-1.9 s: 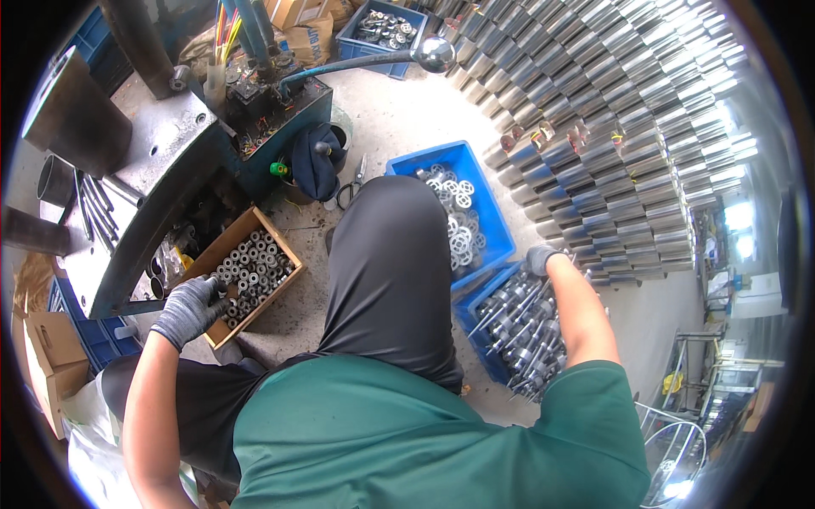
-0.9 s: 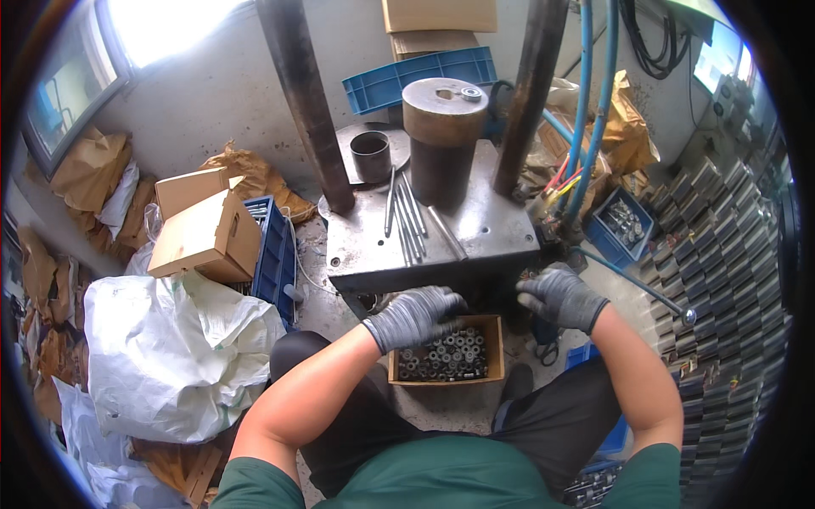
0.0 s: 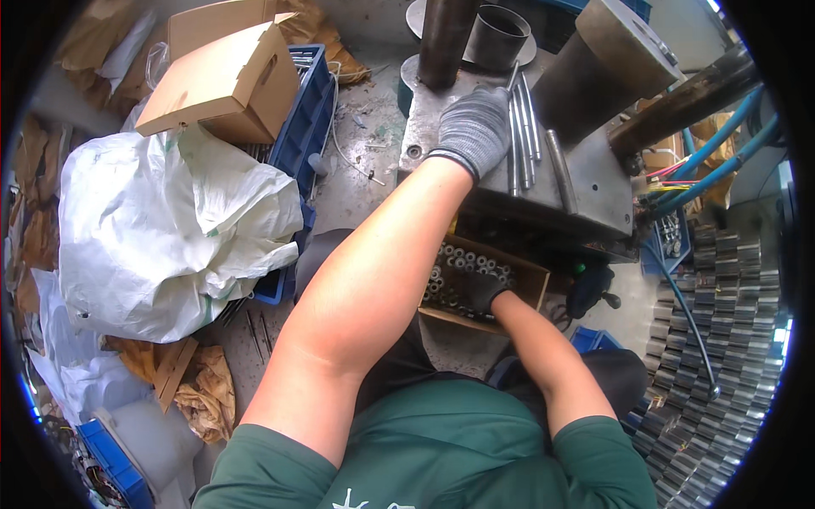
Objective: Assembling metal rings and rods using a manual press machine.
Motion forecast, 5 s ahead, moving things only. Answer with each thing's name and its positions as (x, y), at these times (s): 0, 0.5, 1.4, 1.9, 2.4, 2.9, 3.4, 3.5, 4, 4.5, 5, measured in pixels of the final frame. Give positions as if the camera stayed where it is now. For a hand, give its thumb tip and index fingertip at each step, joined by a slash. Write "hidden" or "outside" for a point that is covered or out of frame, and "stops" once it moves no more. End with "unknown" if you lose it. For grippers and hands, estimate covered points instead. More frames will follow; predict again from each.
thin steel rod: (511, 87) (518, 100) (607, 187) (615, 254) (614, 256) (613, 245) (627, 241) (634, 230) (635, 210) (648, 363) (589, 419)
small metal ring: hidden hidden (570, 275) (642, 221) (622, 246) (607, 243) (613, 241) hidden hidden hidden hidden
left hand: (497, 114)/(494, 104) (506, 98)/(515, 106) (606, 221)/(601, 189) (580, 301)/(582, 278) (576, 293)/(580, 271) (577, 285)/(583, 263) (582, 255)/(585, 229) (579, 251)/(579, 221) (553, 230)/(579, 205) (519, 180)/(534, 168) (508, 149)/(507, 126)
right hand: (461, 294)/(456, 282) (450, 310)/(445, 297) (577, 272)/(569, 255) (646, 235)/(643, 213) (637, 235)/(623, 223) (623, 238)/(599, 226) (626, 231)/(601, 220) (643, 217)/(624, 203) (639, 195)/(626, 198) (643, 353)/(635, 348) (593, 411)/(590, 407)

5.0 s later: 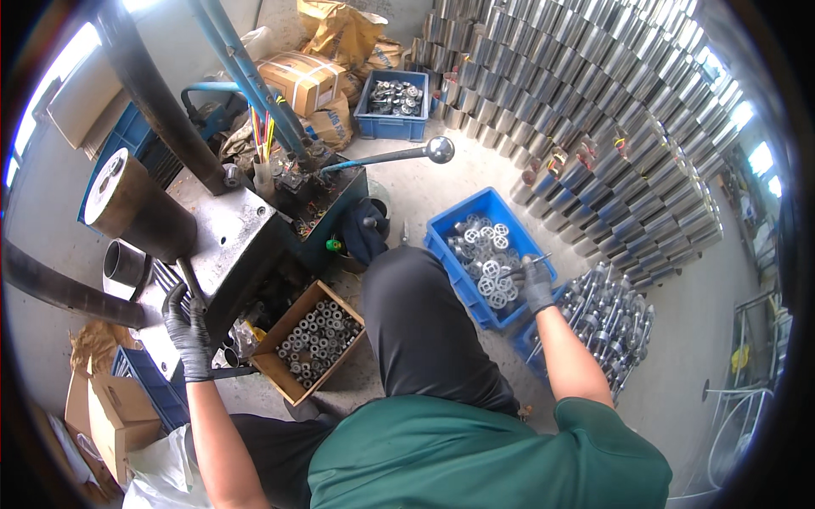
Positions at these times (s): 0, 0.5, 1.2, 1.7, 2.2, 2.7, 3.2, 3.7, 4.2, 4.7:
thin steel rod: (528, 265) hidden hidden hidden (521, 265) (518, 261) (502, 267) (495, 261) (542, 250) (314, 293)
round metal wheel: hidden hidden hidden hidden hidden hidden (502, 267) (495, 260) (514, 245) (320, 318)
left hand: (192, 298)/(182, 287) (153, 308)/(153, 301) (156, 307)/(158, 303) (155, 309)/(157, 305) (152, 311)/(155, 308) (152, 310)/(156, 306) (151, 313)/(155, 308) (151, 310)/(154, 308) (144, 316)/(143, 308) (312, 329)/(295, 295)
right hand: (523, 256)/(521, 256) (485, 269)/(482, 262) (481, 265)/(480, 253) (489, 266)/(488, 256) (499, 263)/(494, 257) (498, 262)/(498, 261) (492, 259)/(492, 256) (487, 266)/(485, 265) (523, 235)/(519, 228) (317, 312)/(309, 272)

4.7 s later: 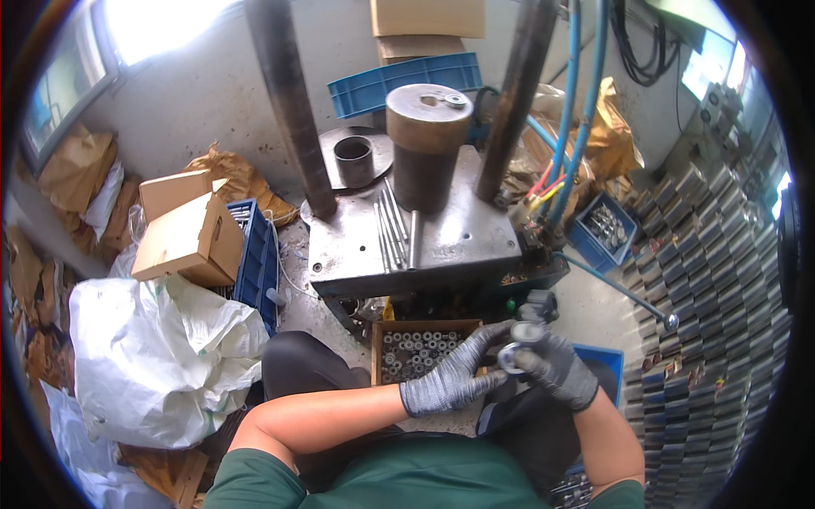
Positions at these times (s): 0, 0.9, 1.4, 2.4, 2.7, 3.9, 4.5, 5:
thin steel rod: (525, 338) (440, 300) (431, 276) (419, 60) (425, 66) stops
small metal ring: (525, 332) (439, 294) (432, 276) (424, 57) (429, 56) (433, 52) (434, 55) (431, 59)
round metal wheel: (512, 358) (451, 337) (441, 318) (424, 98) (429, 104) hidden hidden hidden
steel sleeve tube: (415, 239) (423, 240) (420, 218) (416, 15) (422, 14) (433, 9) (434, 12) (432, 19)
blue press lever with ball knob: (618, 285) (609, 282) (607, 280) (604, 282) (606, 288) (598, 302) stops
left hand: (505, 362)/(508, 328) (451, 305)/(452, 308) (440, 285)/(439, 284) (432, 71)/(425, 73) (442, 70)/(433, 72) (445, 68)/(437, 71) stops
right hand: (521, 353)/(522, 319) (635, 316)/(635, 291) (625, 316)/(623, 302) (619, 322)/(616, 308) (617, 332)/(616, 317) (609, 357)/(619, 356) (619, 350)/(617, 336) (614, 357)/(615, 346)

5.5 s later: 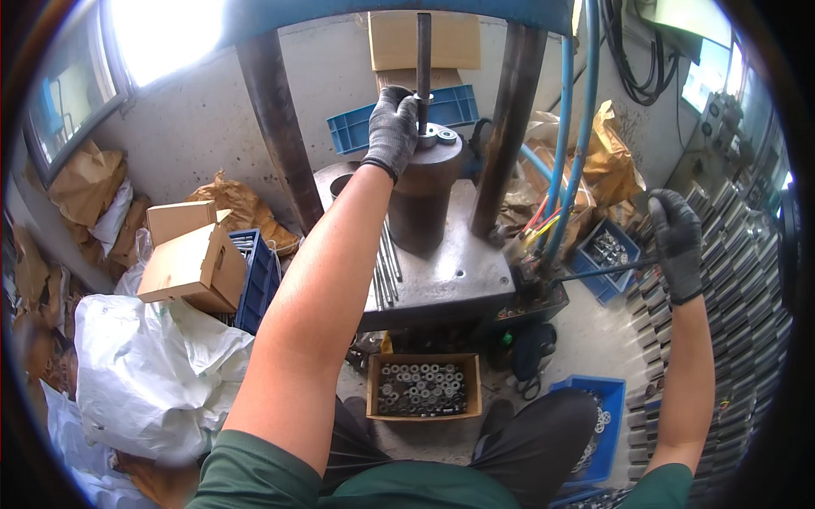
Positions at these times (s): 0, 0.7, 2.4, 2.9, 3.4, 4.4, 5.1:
thin steel rod: (423, 115) (419, 115) (403, 121) (423, 124) stops
small metal ring: (423, 99) (421, 101) (405, 110) (426, 108) stops
round metal wheel: (425, 140) (422, 140) (404, 141) (424, 139) stops
steel sleeve tube: (424, 56) (419, 59) (401, 74) (419, 73) stops
blue press lever with ball knob: (614, 268) (592, 328) (596, 314) (593, 310) (593, 310) (612, 322) (615, 315)
left hand: (415, 96)/(409, 97) (420, 96)/(421, 99) (388, 103)/(393, 109) (418, 191)/(420, 175) (452, 348)/(461, 345) (469, 367)/(473, 358) (459, 378)/(469, 361)
right hand: (653, 206)/(653, 198) (609, 385)/(609, 372) (612, 325)/(613, 311) (603, 319)/(611, 302) (469, 347)/(456, 349) (653, 348)/(654, 338) outside

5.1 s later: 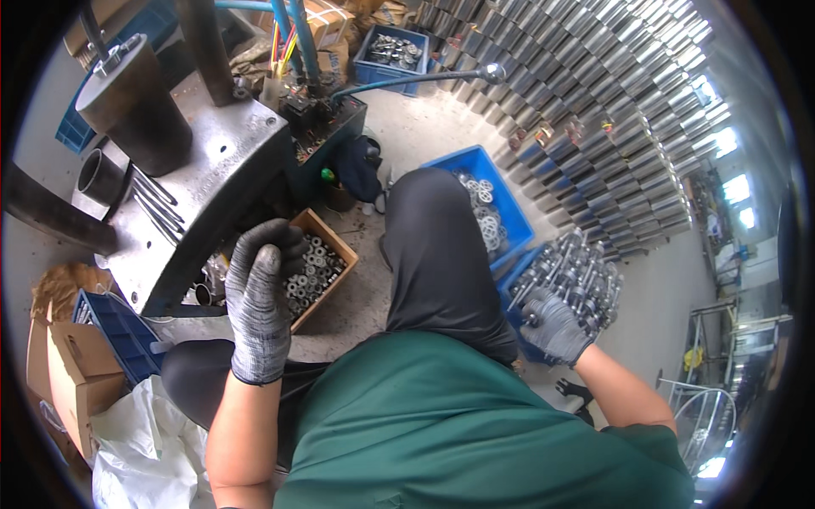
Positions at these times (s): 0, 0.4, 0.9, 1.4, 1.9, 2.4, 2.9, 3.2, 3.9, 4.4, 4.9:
black smartphone: hidden hidden hidden hidden hidden (521, 345) (551, 292) (549, 266) (539, 263) (541, 293) (524, 291)
left hand: (272, 247)/(281, 223) (277, 231)/(285, 217) (293, 220)/(297, 208) (303, 222)/(305, 211) (303, 226)/(305, 215) (311, 230)/(311, 220) (346, 233)/(340, 219) (346, 233)/(340, 219) (349, 232)/(345, 216) (352, 238)/(346, 222) (473, 300)/(516, 259)
right hand: (527, 329)/(526, 314) (493, 353)/(508, 348) (503, 331)/(504, 318) (502, 332)/(503, 320) (483, 332)/(488, 323) (529, 361)/(538, 349) (596, 308)/(580, 276) (590, 295)/(580, 260) (583, 290)/(570, 255) (581, 309)/(566, 279) (560, 313)/(541, 274)

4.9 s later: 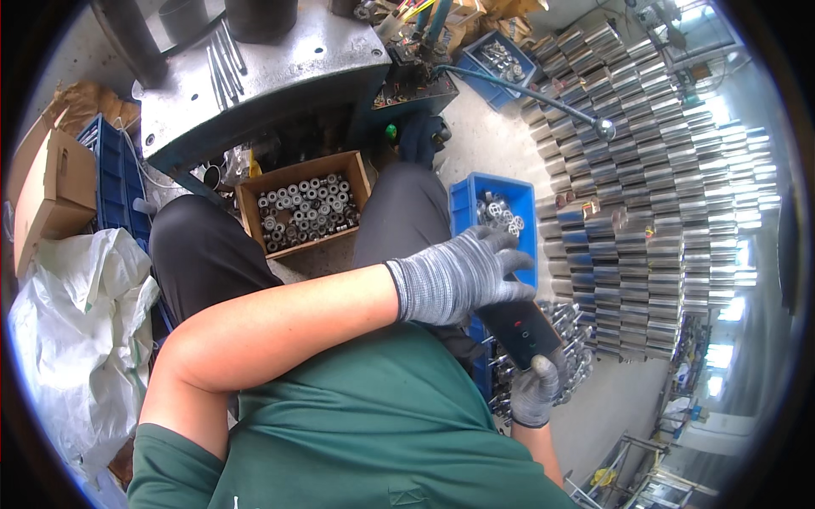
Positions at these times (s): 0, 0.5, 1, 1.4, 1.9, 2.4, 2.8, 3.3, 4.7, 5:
black smartphone: (520, 326) (512, 321) (501, 333) (503, 330) (535, 323) (537, 339) (535, 353) (520, 371) hidden hidden
left hand: (473, 310)/(533, 292) (483, 308)/(529, 280) (497, 296)/(530, 292) (499, 296)/(536, 295) (482, 284)/(529, 259) (480, 345)/(481, 326) (468, 344)/(469, 322) (471, 352)/(464, 330) (481, 371)/(483, 352) (480, 363)/(485, 343)
right hand: (544, 361)/(540, 319) (533, 354)/(529, 310) (564, 317)/(500, 298) (546, 323)/(486, 302) (570, 331)/(525, 307) (568, 345)/(531, 320) (560, 367)/(527, 337) (541, 392)/(511, 349) (476, 390)/(465, 376) (486, 409)/(468, 373)

